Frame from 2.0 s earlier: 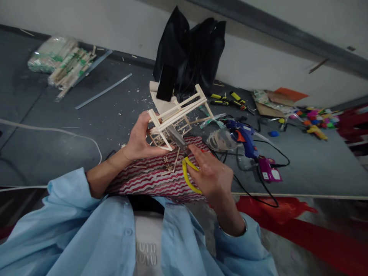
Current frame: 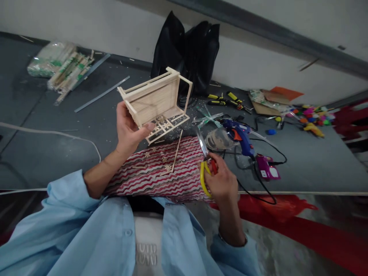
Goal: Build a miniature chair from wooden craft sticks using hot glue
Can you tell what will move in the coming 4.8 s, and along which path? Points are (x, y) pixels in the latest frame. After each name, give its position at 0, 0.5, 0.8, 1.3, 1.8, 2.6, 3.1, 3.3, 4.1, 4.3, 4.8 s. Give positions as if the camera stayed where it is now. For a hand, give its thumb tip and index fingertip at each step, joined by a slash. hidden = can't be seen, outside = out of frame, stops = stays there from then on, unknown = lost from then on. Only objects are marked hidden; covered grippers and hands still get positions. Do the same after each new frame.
miniature wooden stick chair: (156, 103) (165, 112) (166, 116) (169, 120) (165, 115) (160, 109) (165, 116) (166, 117) (163, 113) (166, 115) (156, 104)
scissors with yellow and red handles: (206, 159) (198, 168) stops
left hand: (153, 130)/(135, 102) (148, 136)/(147, 103) (148, 136)/(152, 104) (149, 132)/(153, 107) (137, 114)/(155, 113) (135, 105)/(154, 108) (142, 108)/(159, 113) (144, 110)/(159, 114) (138, 105)/(157, 112) (142, 107)/(161, 115) (134, 104)/(149, 105)
right hand: (204, 164)/(206, 152) (191, 143)/(191, 134) (186, 141)/(186, 130) (181, 139)/(186, 139) (194, 141)/(191, 144) (241, 130)/(237, 139) (194, 129)/(191, 128) (197, 134)/(196, 139) (192, 131)/(191, 120) (199, 128)/(198, 132) (172, 139)/(175, 151)

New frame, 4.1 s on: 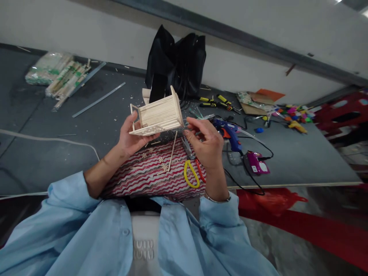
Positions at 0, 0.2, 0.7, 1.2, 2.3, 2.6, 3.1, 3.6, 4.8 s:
miniature wooden stick chair: (158, 115) (161, 117) (151, 108) (159, 112) (166, 119) (157, 109) (173, 112) (170, 130) (144, 117)
left hand: (134, 108)/(153, 115) (138, 110)/(156, 117) (131, 107)/(145, 108) (142, 122)/(141, 109) (153, 124)/(152, 116) (145, 124)/(139, 110) (169, 153)/(155, 115) (144, 152)/(152, 135) (129, 114)/(141, 114)
right hand: (184, 130)/(184, 121) (191, 128)/(190, 131) (166, 138)/(170, 150) (157, 148)/(156, 143) (155, 139)/(150, 141) (171, 146)/(175, 136) (189, 131)/(188, 133) (190, 118)/(190, 122) (164, 115)/(168, 120)

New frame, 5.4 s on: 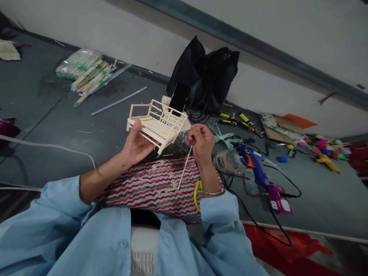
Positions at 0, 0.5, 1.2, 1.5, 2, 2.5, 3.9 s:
left hand: (139, 116)/(154, 119) (141, 115)/(159, 119) (144, 118)/(156, 121) (148, 121)/(156, 122) (147, 121)/(152, 120) (147, 120)/(156, 119) (144, 115)/(154, 119)
right hand: (195, 124)/(193, 128) (183, 131)/(182, 133) (182, 132)/(184, 134) (183, 130)/(184, 132) (190, 124)/(191, 137) (178, 130)/(178, 131) (189, 121)/(188, 132)

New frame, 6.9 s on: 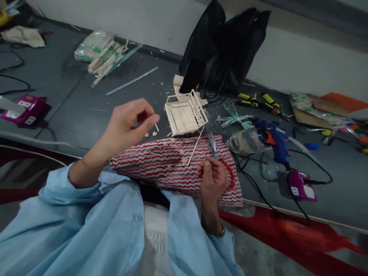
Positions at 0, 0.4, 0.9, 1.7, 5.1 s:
miniature wooden stick chair: (186, 113) (186, 113) (186, 113) (180, 110) (168, 109)
left hand: (152, 121)/(152, 125) (148, 135)/(154, 133) (157, 133)/(157, 135) (168, 132)/(169, 114) (160, 141)/(163, 142)
right hand: (207, 161)/(204, 158) (197, 159)/(194, 156) (203, 150)/(205, 144) (188, 122)/(191, 126) (176, 146)/(173, 141)

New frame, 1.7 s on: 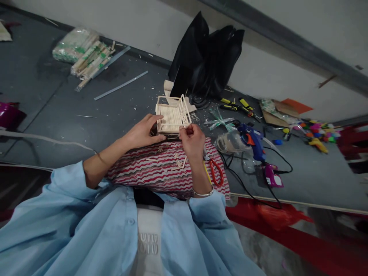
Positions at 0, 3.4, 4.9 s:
miniature wooden stick chair: (173, 115) (164, 116) (166, 116)
short wooden stick piece: hidden (171, 149) (176, 121)
left hand: (162, 136)/(162, 119) (157, 148)/(159, 148) (161, 118)/(176, 105)
right hand: (181, 126)/(183, 130) (173, 152)/(169, 147) (175, 122)/(171, 122)

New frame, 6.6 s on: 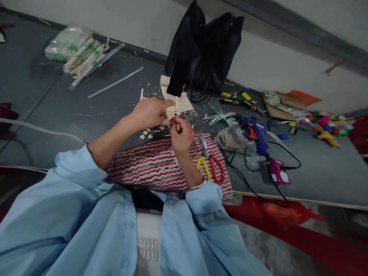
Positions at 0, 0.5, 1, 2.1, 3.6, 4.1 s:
short wooden stick piece: (173, 117) (171, 116) (172, 116) (173, 116) (178, 94) (180, 96)
left hand: (161, 114)/(172, 104) (163, 113)/(172, 101) (163, 113)/(173, 100) (161, 113)/(171, 101) (167, 98)/(181, 90) (169, 98)/(181, 91)
right hand: (173, 121)/(169, 119) (170, 119)/(167, 118) (171, 118)/(168, 118) (172, 121)/(168, 117) (177, 97)/(175, 97) (177, 97)/(176, 99)

